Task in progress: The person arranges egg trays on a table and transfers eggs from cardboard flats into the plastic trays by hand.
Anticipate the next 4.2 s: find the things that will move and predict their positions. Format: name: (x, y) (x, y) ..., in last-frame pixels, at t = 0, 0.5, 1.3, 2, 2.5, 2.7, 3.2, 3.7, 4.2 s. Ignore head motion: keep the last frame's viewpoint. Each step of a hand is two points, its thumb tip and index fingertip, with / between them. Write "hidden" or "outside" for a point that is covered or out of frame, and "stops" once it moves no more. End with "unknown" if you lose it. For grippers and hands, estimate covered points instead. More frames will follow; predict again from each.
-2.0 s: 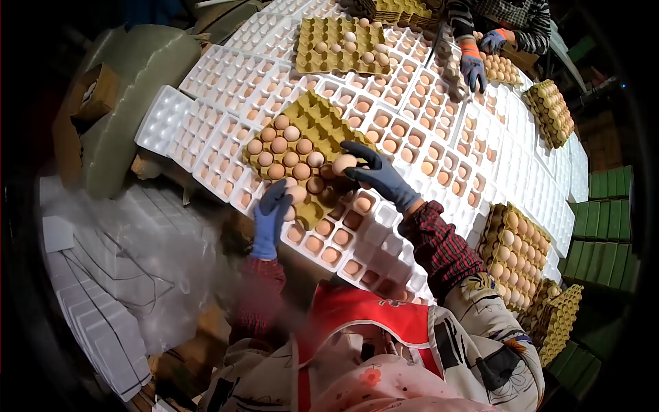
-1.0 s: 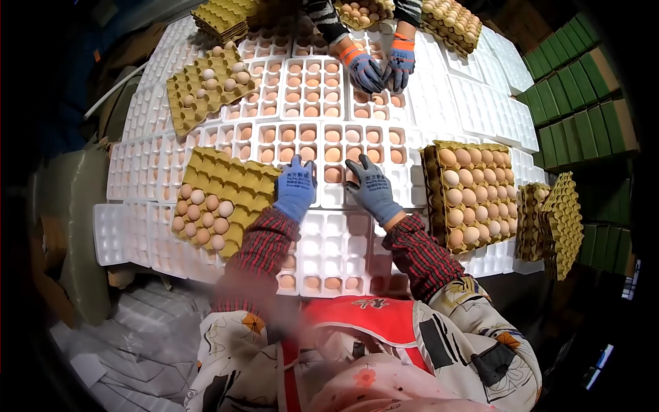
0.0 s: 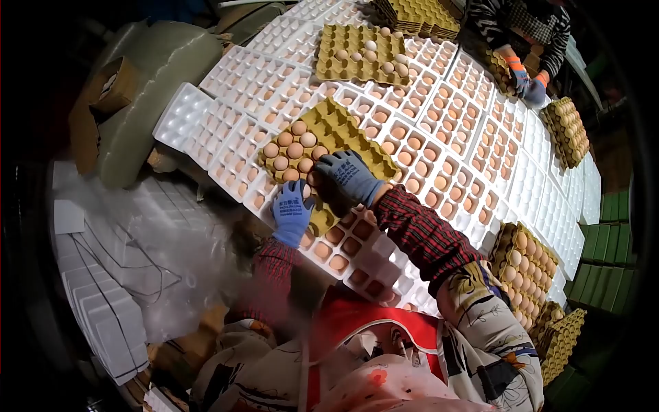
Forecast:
handful of brown eggs: (317, 173) (312, 156) (369, 179) (409, 252) (417, 246) (406, 225) hidden hidden hidden
handful of brown eggs: (300, 190) (284, 166) (297, 160) (371, 252) (402, 214) hidden hidden hidden hidden
handful of brown eggs: (302, 135) (302, 135) (302, 135) (302, 135) (302, 135) (302, 135) (306, 131) (298, 131) (303, 120)
left hand: (308, 202)/(300, 181) (303, 181)/(293, 166) (312, 169)/(300, 150) (377, 266)/(384, 252) (411, 233)/(420, 216) (359, 203)/(360, 185) (268, 155)/(262, 145) (274, 152)/(270, 138) (277, 161)/(265, 145)
right hand: (331, 175)/(321, 167) (317, 156)/(314, 152) (374, 186)/(373, 175) (398, 269)/(402, 252) (417, 259)/(423, 242) (398, 223)/(403, 207) (308, 130)/(305, 121) (297, 136)/(292, 128) (296, 122)/(298, 119)

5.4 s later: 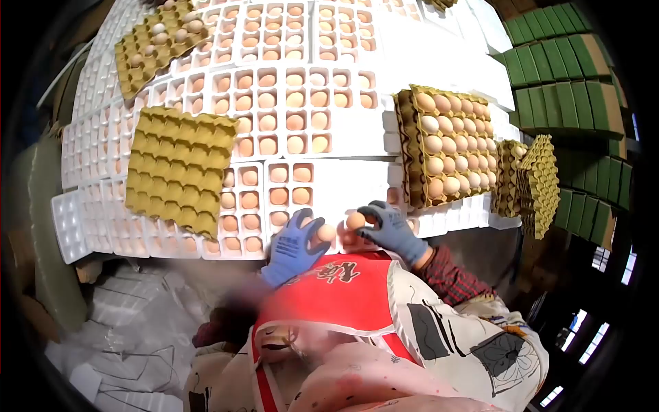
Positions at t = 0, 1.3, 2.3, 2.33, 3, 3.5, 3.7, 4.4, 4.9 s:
yellow cardboard egg flat: (179, 170) (186, 157) (530, 176) (529, 174) (549, 185) stops
stack of cardboard flats with eggs: (450, 145) (450, 145) (469, 149) (469, 149) (453, 144) stops
handful of brown eggs: hidden hidden hidden hidden (443, 190) (453, 186) (385, 144) (302, 85) hidden
handful of brown eggs: hidden hidden hidden hidden (481, 195) (498, 186) (482, 183) (496, 184) (503, 156)
left hand: (323, 240)/(320, 216) (235, 207)/(202, 185) (465, 237)/(478, 215) (465, 238)/(477, 215) (441, 200)/(442, 182) (455, 199)/(456, 184) (384, 138)/(379, 124) (310, 59)/(313, 60) (445, 179)/(450, 155)
right hand: (359, 232)/(360, 212) (362, 207)/(372, 172) (564, 192)/(562, 183) (563, 188)/(561, 180) (475, 208)/(480, 194) (500, 175)/(495, 165) (485, 171)/(480, 162) (498, 179)/(495, 167) (507, 158)/(499, 139)

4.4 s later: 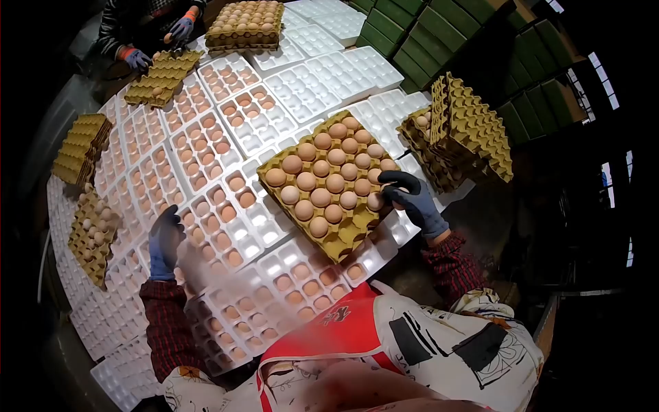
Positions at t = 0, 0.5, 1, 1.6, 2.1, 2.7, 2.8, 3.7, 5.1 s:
handful of brown eggs: (391, 194) (372, 168) (344, 175) (277, 269) (267, 242) hidden hidden hidden hidden
handful of brown eggs: (318, 226) (320, 230) (318, 211) (245, 281) (228, 227) hidden hidden hidden hidden
handful of brown eggs: hidden hidden hidden (296, 199) (296, 199) (291, 196) (292, 197) (244, 192) (225, 161)
handful of brown eggs: hidden hidden hidden (320, 196) (320, 196) (321, 195) (341, 168) (304, 178) (257, 117)
left hand: (170, 216)/(177, 210) (326, 236)/(314, 214) (340, 224)/(331, 204) (251, 278)/(240, 268) (230, 225)/(222, 214) (314, 214)/(304, 202) (314, 217)/(304, 207) (249, 191)/(243, 183) (240, 162)/(231, 151)
right hand: (389, 189)/(382, 177) (373, 169)/(357, 154) (348, 185)/(343, 162) (278, 280)/(276, 261) (264, 254)/(256, 234) (332, 206)/(325, 198) (352, 175)/(342, 161) (314, 181)/(306, 170) (246, 114)/(255, 118)

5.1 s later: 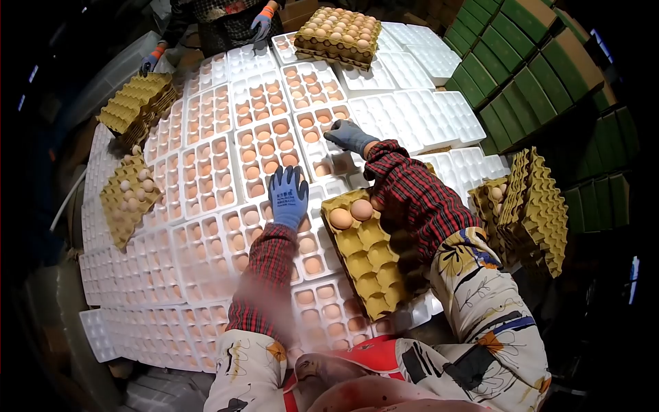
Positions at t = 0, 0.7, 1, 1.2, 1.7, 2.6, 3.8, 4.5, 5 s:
handful of brown eggs: hidden (435, 270) (431, 273) (438, 271) (446, 266) (404, 308) hidden hidden hidden
handful of brown eggs: hidden (465, 254) (464, 254) (484, 247) (486, 231) (443, 303) (459, 275) hidden hidden
brown egg: hidden hidden hidden hidden hidden (398, 208) (393, 205) (128, 225) hidden
handful of brown eggs: hidden hidden hidden hidden hidden hidden (431, 220) (431, 220) (415, 228)
left hand: (305, 183)/(299, 168) (359, 259)/(355, 237) (441, 290)/(440, 267) (441, 279)/(437, 259) (453, 273)/(454, 249) (413, 328)/(413, 312) (420, 213)/(404, 215) (134, 226)/(125, 225) (350, 238)/(346, 207)
right hand: (324, 134)/(332, 140) (468, 226)/(468, 203) (462, 264)/(459, 254) (489, 247)/(483, 233) (482, 240)/(476, 218) (438, 314)/(442, 297) (459, 265)/(461, 256) (454, 262)/(458, 247) (419, 247)/(413, 233)

